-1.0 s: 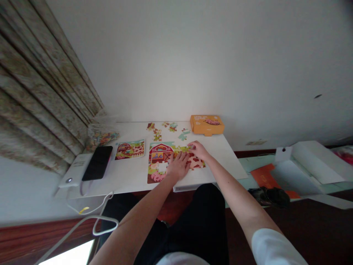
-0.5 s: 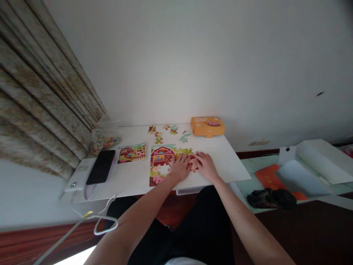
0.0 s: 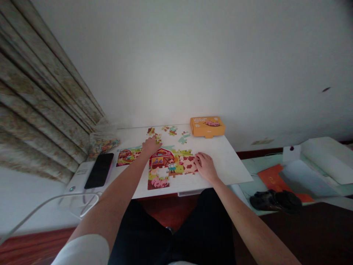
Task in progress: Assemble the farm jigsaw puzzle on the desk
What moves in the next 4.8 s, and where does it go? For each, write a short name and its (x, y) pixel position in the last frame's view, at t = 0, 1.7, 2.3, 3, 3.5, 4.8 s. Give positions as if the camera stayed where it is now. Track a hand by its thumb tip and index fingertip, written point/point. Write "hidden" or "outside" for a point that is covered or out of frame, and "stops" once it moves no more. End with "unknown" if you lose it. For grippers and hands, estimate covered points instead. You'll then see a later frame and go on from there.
green and white puzzle piece: (158, 142) hidden (196, 161) (200, 153) (194, 152) (196, 153)
right hand: (195, 159)/(194, 156) (198, 156)/(198, 154) (196, 164)/(193, 163) (202, 152)/(203, 150) (194, 150)/(195, 149) (195, 160)/(191, 153)

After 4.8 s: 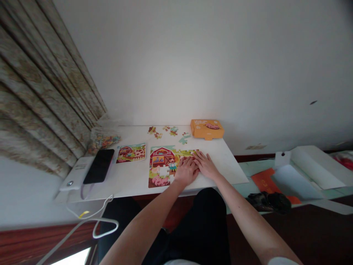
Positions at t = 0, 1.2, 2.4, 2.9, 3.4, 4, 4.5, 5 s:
cream and brown cow puzzle piece: (167, 128) (168, 129) (174, 141) (178, 157) (186, 165) (191, 176) stops
left hand: (197, 170)/(197, 163) (167, 131)/(165, 128) (174, 144)/(171, 145) (180, 160)/(177, 163) (184, 167)/(181, 168) (177, 171)/(180, 165) (178, 173)/(181, 170) (190, 180)/(194, 175)
right hand: (195, 160)/(191, 154) (194, 161)/(194, 158) (197, 158)/(196, 155) (188, 166)/(187, 158) (192, 169)/(189, 164) (195, 182)/(190, 176) (196, 180)/(192, 175) (197, 179)/(192, 175)

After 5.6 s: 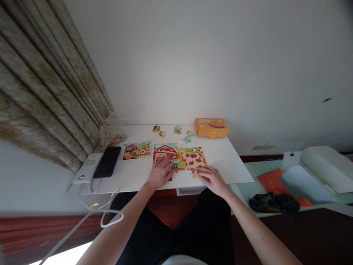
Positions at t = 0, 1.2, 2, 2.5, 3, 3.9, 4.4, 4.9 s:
brown and green striped puzzle piece: (156, 128) (157, 129) (200, 155) (210, 167) (206, 173) (185, 175) (177, 175) (175, 175)
left hand: (174, 171)/(176, 165) (168, 172)/(169, 163) (172, 167)/(176, 161) (196, 177)/(199, 171) (196, 178)/(199, 171) (171, 179)/(175, 171) stops
right hand: (200, 176)/(195, 174) (157, 131)/(159, 128) (200, 160)/(202, 157) (212, 167)/(212, 164) (207, 171)/(206, 168) (186, 171)/(185, 170) (178, 171)/(178, 171) (177, 178)/(174, 174)

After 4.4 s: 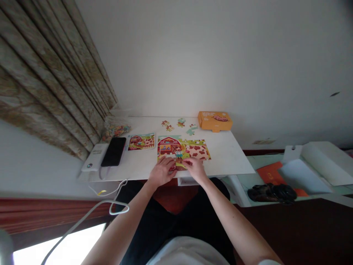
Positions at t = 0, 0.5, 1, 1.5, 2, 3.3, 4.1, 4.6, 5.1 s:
yellow and red puzzle piece: (181, 124) (181, 124) (181, 124) (181, 124) (181, 124) (185, 127) (185, 157) (179, 162) (169, 153)
left hand: (175, 170)/(178, 162) (176, 170)/(178, 163) (176, 170)/(180, 162) (176, 168)/(179, 162) (178, 169)/(181, 163) (177, 167)/(179, 160) (186, 167)/(184, 150) (180, 164)/(176, 160) (169, 153)/(171, 149)
right hand: (182, 162)/(181, 162) (181, 168)/(178, 164) (181, 168)/(179, 165) (181, 167)/(179, 164) (182, 164)/(180, 162) (186, 127)/(187, 125) (188, 159)/(192, 157) (183, 160)/(184, 160) (183, 158)/(182, 154)

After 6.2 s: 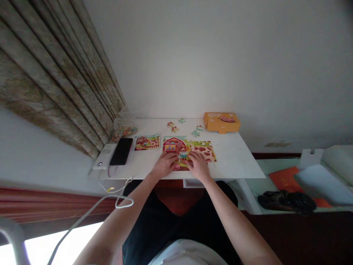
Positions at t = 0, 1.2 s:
left hand: (176, 163)/(179, 160) (177, 171)/(179, 158)

